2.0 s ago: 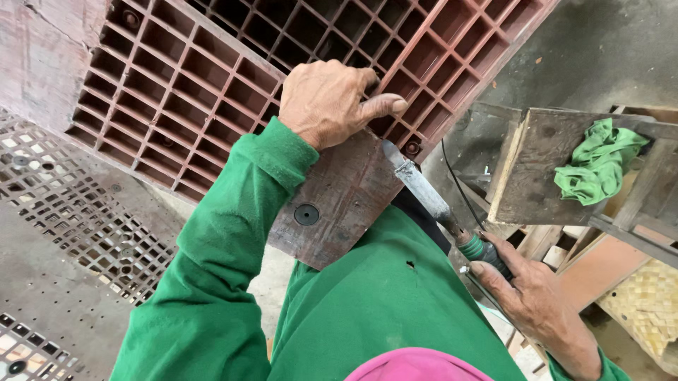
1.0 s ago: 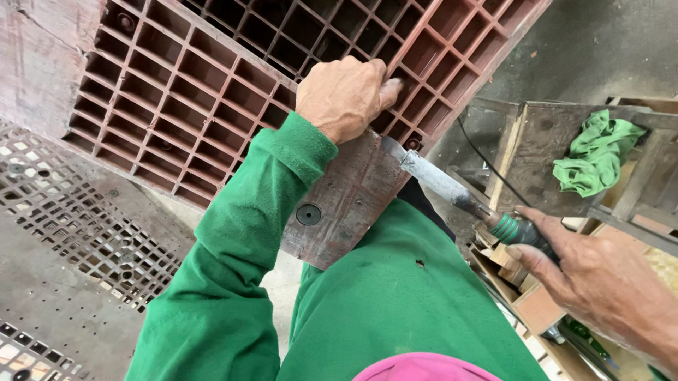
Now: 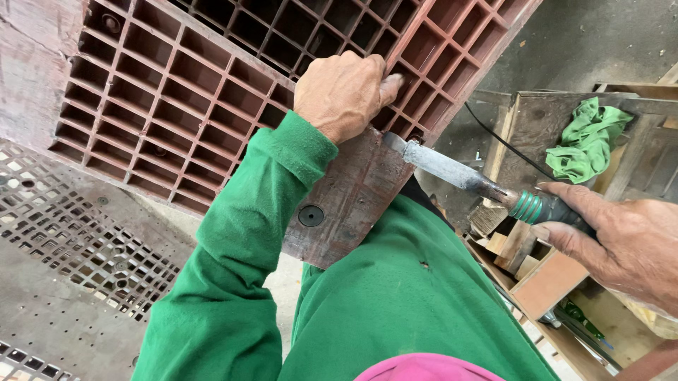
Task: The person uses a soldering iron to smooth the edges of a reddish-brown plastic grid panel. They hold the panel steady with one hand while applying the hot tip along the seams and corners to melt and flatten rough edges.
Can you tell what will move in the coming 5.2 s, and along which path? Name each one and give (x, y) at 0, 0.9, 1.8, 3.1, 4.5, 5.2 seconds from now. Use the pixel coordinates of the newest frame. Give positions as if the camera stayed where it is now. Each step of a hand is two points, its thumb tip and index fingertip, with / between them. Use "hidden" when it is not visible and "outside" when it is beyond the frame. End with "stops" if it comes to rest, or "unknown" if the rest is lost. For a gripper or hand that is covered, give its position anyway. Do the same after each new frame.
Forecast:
soldering iron with green and black handle: (512, 200) (503, 237) (462, 245) (462, 243) (457, 246) (453, 246)
left hand: (403, 78)/(368, 90) (395, 79)/(363, 80) (386, 80)/(357, 87) (385, 76)/(356, 80) (383, 75)/(351, 84) (379, 76)/(353, 81)
right hand: (542, 233)/(547, 190) (538, 266)/(521, 249) (496, 267)/(472, 287) (489, 266)/(472, 292) (486, 269)/(478, 298) (477, 267)/(475, 293)

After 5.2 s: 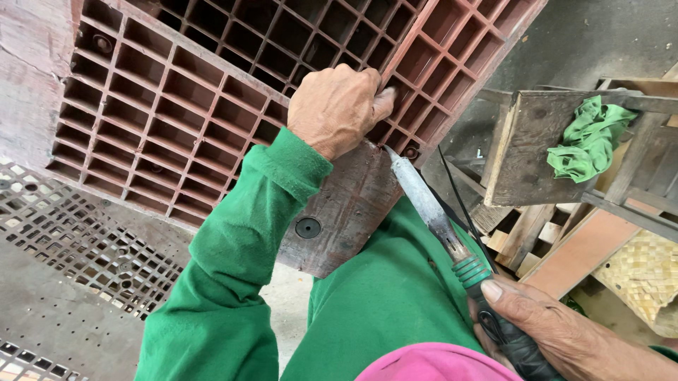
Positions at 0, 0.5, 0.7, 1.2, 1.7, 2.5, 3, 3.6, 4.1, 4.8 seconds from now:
soldering iron with green and black handle: (464, 261) (466, 256) (467, 257) (481, 229) (498, 211) (463, 253) (461, 246) (460, 246) (459, 246) (504, 241)
left hand: (393, 89)/(366, 92) (411, 97)/(370, 100) (413, 81)/(372, 95) (411, 83)/(373, 93) (411, 83)/(371, 99) (407, 79)/(370, 90) (406, 77)/(373, 84) stops
right hand: (490, 285)/(486, 310) (481, 289)/(466, 267) (482, 295)/(485, 261) (507, 267)/(510, 219) (535, 250)/(538, 203) (497, 284)/(457, 278) (493, 268)/(456, 270) (493, 268)/(456, 269) (491, 268)/(455, 269) (521, 302)/(535, 241)

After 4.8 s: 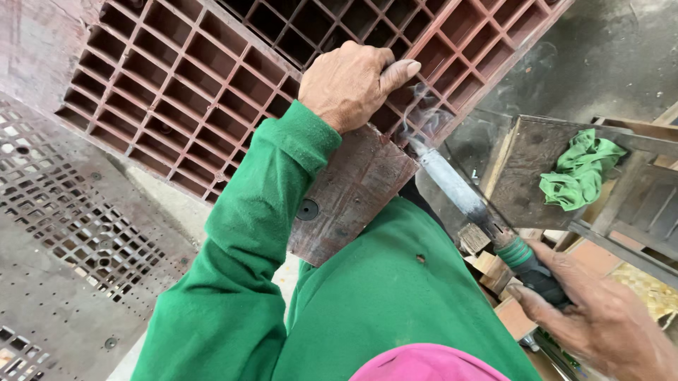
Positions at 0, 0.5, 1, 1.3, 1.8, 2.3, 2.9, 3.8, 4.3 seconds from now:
soldering iron with green and black handle: (504, 241) (502, 219) (526, 212) (525, 202) (529, 167) (524, 131) (513, 152) (464, 191) (461, 187)
left hand: (415, 69)/(386, 78) (412, 72)/(385, 74) (407, 71)/(385, 76) (409, 70)/(386, 79) (417, 68)/(384, 80) (403, 56)/(385, 57) (390, 68)/(367, 72) (397, 72)/(350, 92) (402, 79)/(355, 93)
right hand: (519, 301)/(534, 242) (532, 281)/(535, 204) (569, 267)/(564, 196) (576, 260)/(565, 184) (598, 205)/(559, 144) (588, 172)/(542, 103) (552, 196)/(539, 154) (497, 256)/(474, 234) (493, 246)/(467, 225)

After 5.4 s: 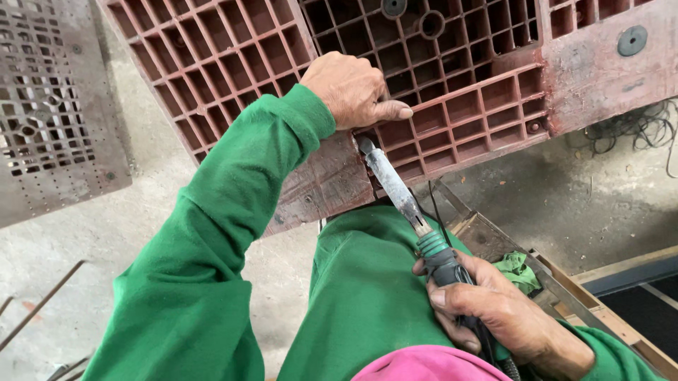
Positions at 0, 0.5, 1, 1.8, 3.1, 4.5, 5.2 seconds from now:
soldering iron with green and black handle: (426, 234) (425, 229) (410, 230) (395, 245) (383, 239) (388, 234) (402, 232)
left hand: (411, 118)/(364, 108) (410, 113)/(363, 104) (399, 106)/(354, 107) (382, 110)/(343, 106) (383, 103)/(345, 98) (384, 99)/(337, 99) (384, 114)/(334, 95)
right hand: (439, 297)/(417, 274) (449, 264)/(423, 264) (437, 252)/(404, 262) (410, 273)/(398, 280) (388, 278)/(383, 278) (384, 275)/(413, 238) (401, 268)/(431, 223)

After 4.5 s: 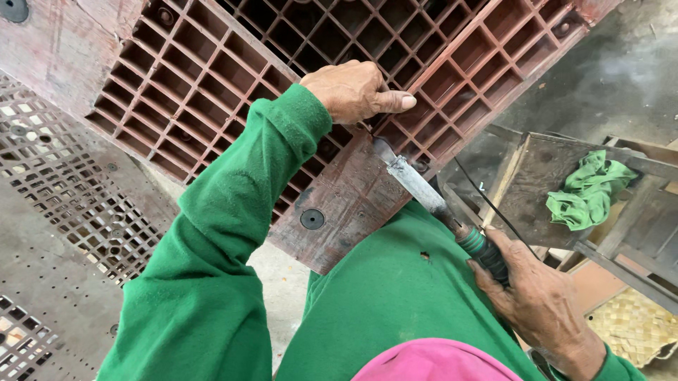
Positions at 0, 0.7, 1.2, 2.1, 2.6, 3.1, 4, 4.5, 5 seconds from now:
soldering iron with green and black handle: (463, 233) (476, 225) (487, 220) (528, 180) (571, 68) (549, 53) (544, 43) (544, 28) (528, 12)
left hand: (413, 105)/(365, 121) (417, 118)/(361, 117) (416, 122)/(361, 122) (395, 32)/(392, 23) (354, 109)/(341, 94) (359, 111)/(345, 99) (365, 108)/(351, 100) stops
right hand: (474, 274)/(491, 229) (488, 262)/(504, 207) (502, 256)/(516, 201) (590, 206)/(571, 170) (648, 53)/(624, 46) (596, 17)/(599, 31) (583, 14)/(622, 14) (586, 2)/outside outside

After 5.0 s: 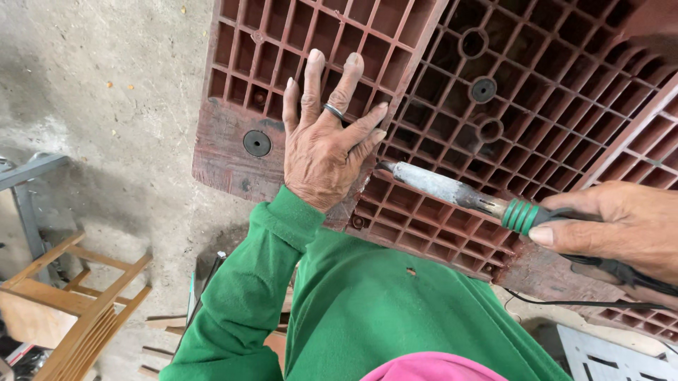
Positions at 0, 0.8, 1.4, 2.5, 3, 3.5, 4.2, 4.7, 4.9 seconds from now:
soldering iron with green and black handle: (505, 212) (502, 216) (502, 216) (507, 240) (504, 239) (496, 245) (489, 249) stops
right hand: (531, 236)/(545, 239) (528, 241)/(542, 250) (524, 240)/(543, 251) (535, 262)/(528, 272) (522, 261)/(528, 274) (509, 268)/(533, 285) (503, 270)/(527, 289) (503, 272)/(523, 285) (503, 272)/(520, 284)

